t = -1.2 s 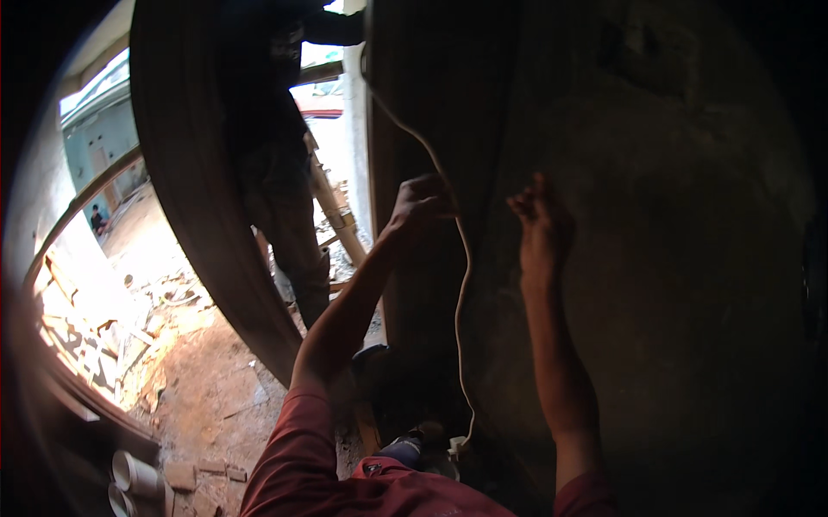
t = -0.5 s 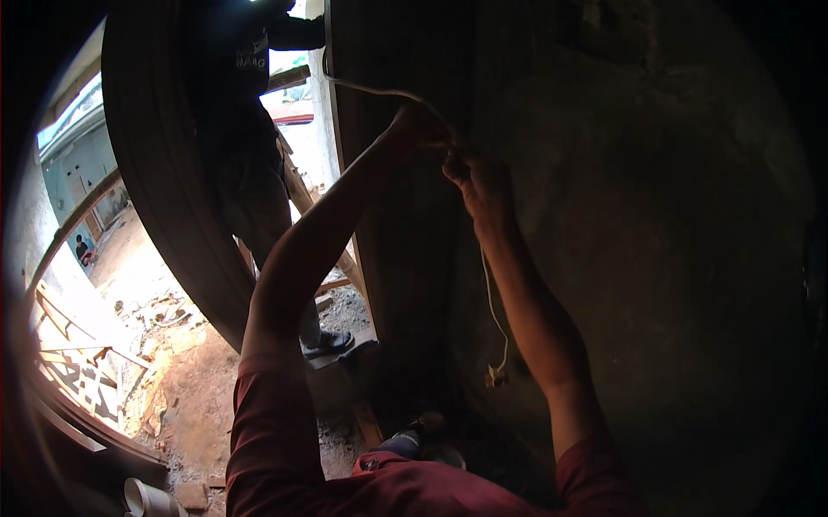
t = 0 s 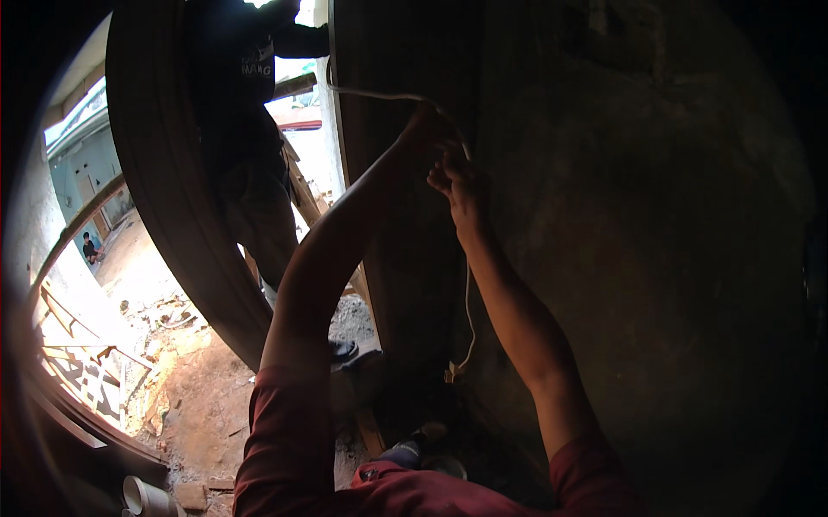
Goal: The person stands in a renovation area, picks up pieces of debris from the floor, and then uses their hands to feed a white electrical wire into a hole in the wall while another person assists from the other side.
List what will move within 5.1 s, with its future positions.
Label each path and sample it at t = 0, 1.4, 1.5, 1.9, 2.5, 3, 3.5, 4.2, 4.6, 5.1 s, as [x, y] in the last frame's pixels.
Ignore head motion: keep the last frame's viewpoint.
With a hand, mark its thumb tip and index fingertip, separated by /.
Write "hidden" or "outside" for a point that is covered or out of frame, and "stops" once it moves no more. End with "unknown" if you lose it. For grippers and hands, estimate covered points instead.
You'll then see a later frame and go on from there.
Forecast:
white electrical cord with plug: [467, 154] [479, 174] [480, 172] [481, 173] [481, 174] [473, 167] [489, 183] [490, 186] [499, 182] [491, 184]
left hand: [451, 133]/[454, 126] [467, 130]/[442, 100] [468, 131]/[440, 101] [469, 130]/[450, 111] [466, 131]/[443, 114] [463, 132]/[448, 121] [472, 146]/[469, 141] [474, 136]/[474, 136] [484, 142]/[486, 137] [478, 149]/[477, 135]
right hand: [444, 155]/[441, 154] [471, 173]/[469, 170] [501, 160]/[499, 160] [478, 123]/[472, 123] [488, 134]/[486, 129] [474, 129]/[466, 123] [469, 118]/[469, 110] [495, 139]/[495, 132] [498, 143]/[497, 132] [503, 160]/[502, 139]

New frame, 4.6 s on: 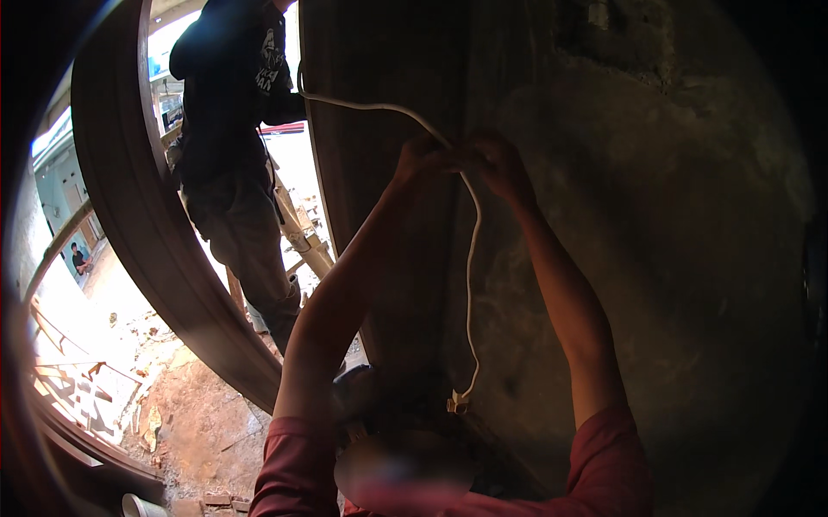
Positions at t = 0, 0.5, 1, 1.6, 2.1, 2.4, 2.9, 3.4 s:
white electrical cord with plug: [472, 191] [463, 195] [458, 195] [462, 192] [454, 192] [456, 185] [455, 186] [454, 173]
left hand: [453, 146]/[457, 141] [447, 155]/[446, 139] [438, 148]/[439, 142] [443, 145]/[445, 135] [438, 150]/[436, 149] [437, 144]/[435, 141] [435, 141]/[431, 137] [435, 130]/[435, 126]
right hand: [471, 147]/[469, 134] [476, 166]/[473, 143] [466, 143]/[462, 131] [449, 123]/[442, 127] [453, 147]/[459, 150] [454, 142]/[454, 140] [452, 141]/[451, 139] [451, 126]/[450, 122]

